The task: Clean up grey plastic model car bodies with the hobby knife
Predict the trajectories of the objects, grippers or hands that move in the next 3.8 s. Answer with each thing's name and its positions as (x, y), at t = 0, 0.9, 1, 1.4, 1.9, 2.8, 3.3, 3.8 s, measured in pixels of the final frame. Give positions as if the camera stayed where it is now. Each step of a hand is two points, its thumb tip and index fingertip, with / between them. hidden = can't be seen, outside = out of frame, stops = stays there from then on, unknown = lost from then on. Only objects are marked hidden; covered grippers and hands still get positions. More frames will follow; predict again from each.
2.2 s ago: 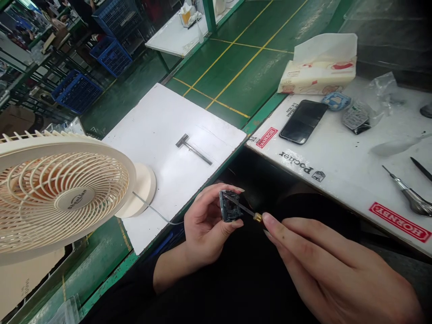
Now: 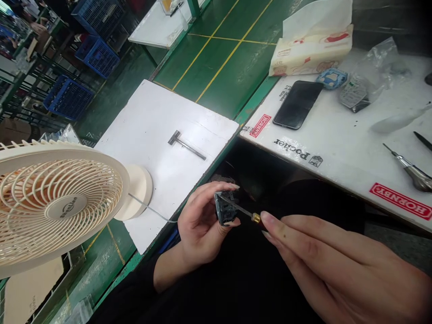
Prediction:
grey plastic model car body: (225, 207) (239, 196) (248, 199) (264, 204) (264, 219) (266, 215) (270, 217) (266, 211)
brown-handled hobby knife: (264, 222) (374, 145) (356, 144) (359, 155) stops
left hand: (240, 220)/(226, 187) (248, 190)/(242, 186) (252, 188)/(251, 187) (262, 204)/(260, 186) (267, 224)/(266, 196) (269, 212)/(268, 193) (274, 224)/(270, 197) (270, 219)/(263, 191)
right hand: (286, 241)/(264, 220) (368, 164)/(350, 153) (359, 163)/(343, 154) (281, 193)/(276, 194) (269, 203)/(280, 222) (275, 213)/(268, 209) (280, 219)/(287, 229) (276, 223)/(281, 228)

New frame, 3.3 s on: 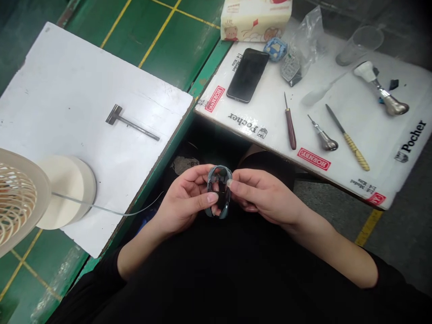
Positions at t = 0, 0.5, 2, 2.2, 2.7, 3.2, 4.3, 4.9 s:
grey plastic model car body: (219, 191) (215, 186) (223, 188) (226, 188) (216, 188) (222, 188) (231, 180) (229, 186)
left hand: (221, 196)/(219, 171) (217, 192)/(213, 166) (231, 209)/(232, 176) (230, 204)/(225, 185) (220, 198)/(207, 187) (215, 184)/(216, 178) (226, 197)/(223, 175) (224, 179)/(223, 179)
right hand: (224, 190)/(235, 199) (221, 195)/(230, 198) (228, 179)/(234, 186) (234, 181)/(237, 188) (222, 191)/(229, 191) (228, 165)/(232, 176) (237, 158)/(241, 172) (238, 163)/(241, 177)

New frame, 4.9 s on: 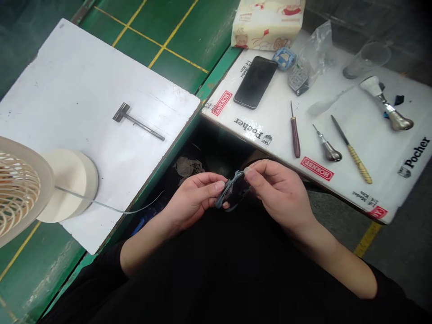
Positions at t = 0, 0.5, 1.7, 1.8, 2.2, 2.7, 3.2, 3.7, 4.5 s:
grey plastic model car body: (233, 189) (234, 181) (231, 182) (232, 184) (233, 181) (236, 181) (239, 185) (240, 183) (234, 188)
left hand: (229, 182)/(227, 182) (235, 199)/(230, 178) (223, 182)/(223, 172) (224, 179)/(223, 174) (225, 182)/(223, 174) (235, 199)/(231, 181) (236, 204)/(225, 193) (237, 204)/(226, 191) (232, 186)/(231, 174)
right hand: (244, 167)/(245, 181) (244, 166)/(246, 176) (243, 172)/(245, 183) (241, 174)/(243, 184) (246, 171)/(247, 180) (234, 173)/(238, 172) (233, 177)/(237, 169) (232, 175)/(236, 165) (247, 168)/(251, 188)

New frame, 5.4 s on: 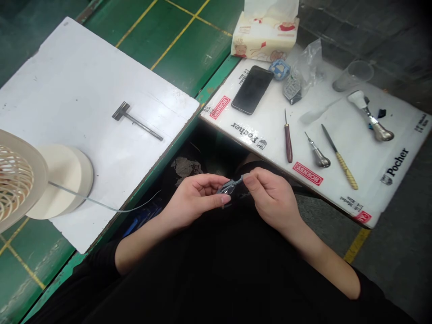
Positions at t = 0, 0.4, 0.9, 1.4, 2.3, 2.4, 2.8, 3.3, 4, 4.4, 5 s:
left hand: (235, 204)/(233, 184) (235, 200)/(233, 181) (234, 196)/(231, 181) (230, 192)/(228, 178) (235, 195)/(233, 179) (235, 198)/(232, 178) (233, 190)/(230, 180) (233, 191)/(235, 180) (232, 189)/(232, 178) (227, 177)/(227, 172) (228, 197)/(226, 177)
right hand: (242, 173)/(245, 192) (241, 171)/(245, 192) (239, 170)/(243, 190) (237, 169)/(241, 190) (242, 167)/(247, 188) (243, 167)/(246, 187) (242, 169)/(245, 189) (245, 169)/(246, 189) (243, 167)/(247, 189) (242, 172)/(244, 190) (228, 178)/(229, 168)

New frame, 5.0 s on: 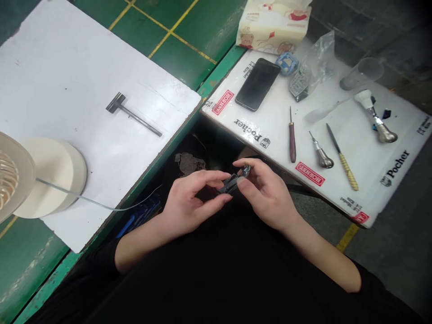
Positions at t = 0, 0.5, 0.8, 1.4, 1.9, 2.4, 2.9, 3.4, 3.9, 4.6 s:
grey plastic model car body: (235, 181) (237, 186) (227, 187) (222, 187) (227, 197) (227, 189) (229, 191) (238, 192) (243, 203) (246, 210)
left hand: (232, 197)/(230, 177) (227, 205)/(220, 177) (227, 193)/(222, 178) (230, 187)/(224, 174) (229, 190)/(227, 187) (223, 189)/(226, 194) (226, 191)/(225, 197) (232, 207)/(235, 201) (236, 221)/(239, 212) (241, 226)/(239, 221)
right hand: (232, 178)/(232, 167) (235, 194)/(235, 170) (231, 191)/(232, 159) (237, 182)/(232, 180) (239, 179)/(231, 179) (232, 179)/(231, 175) (233, 185)/(232, 180) (219, 205)/(225, 171) (219, 219)/(224, 184) (219, 221)/(226, 196)

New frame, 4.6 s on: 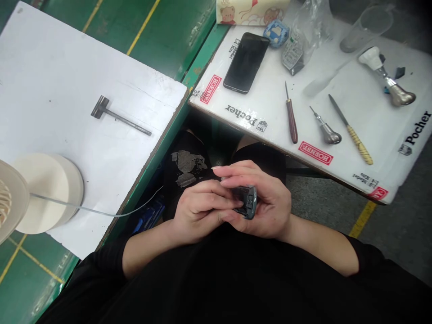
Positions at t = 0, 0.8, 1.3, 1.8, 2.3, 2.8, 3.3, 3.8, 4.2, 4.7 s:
grey plastic model car body: (244, 201) (232, 188) (230, 182) (227, 190) (230, 183) (226, 180) (228, 179) (224, 191) (228, 193) (232, 209)
left hand: (240, 219)/(239, 213) (235, 216)/(234, 193) (230, 202)/(227, 176) (228, 181)/(228, 178) (234, 203)/(230, 176) (231, 193)/(226, 175) (231, 191)/(226, 175) (227, 180)/(227, 177) (234, 192)/(232, 183) (237, 214)/(241, 187)
right hand: (216, 216)/(219, 188) (236, 165)/(233, 165) (239, 163)/(236, 164) (237, 171)/(234, 170) (240, 168)/(237, 165) (238, 170)/(237, 168) (238, 168)/(237, 166) (236, 172)/(236, 167) (237, 171)/(234, 169) (235, 180)/(224, 178)

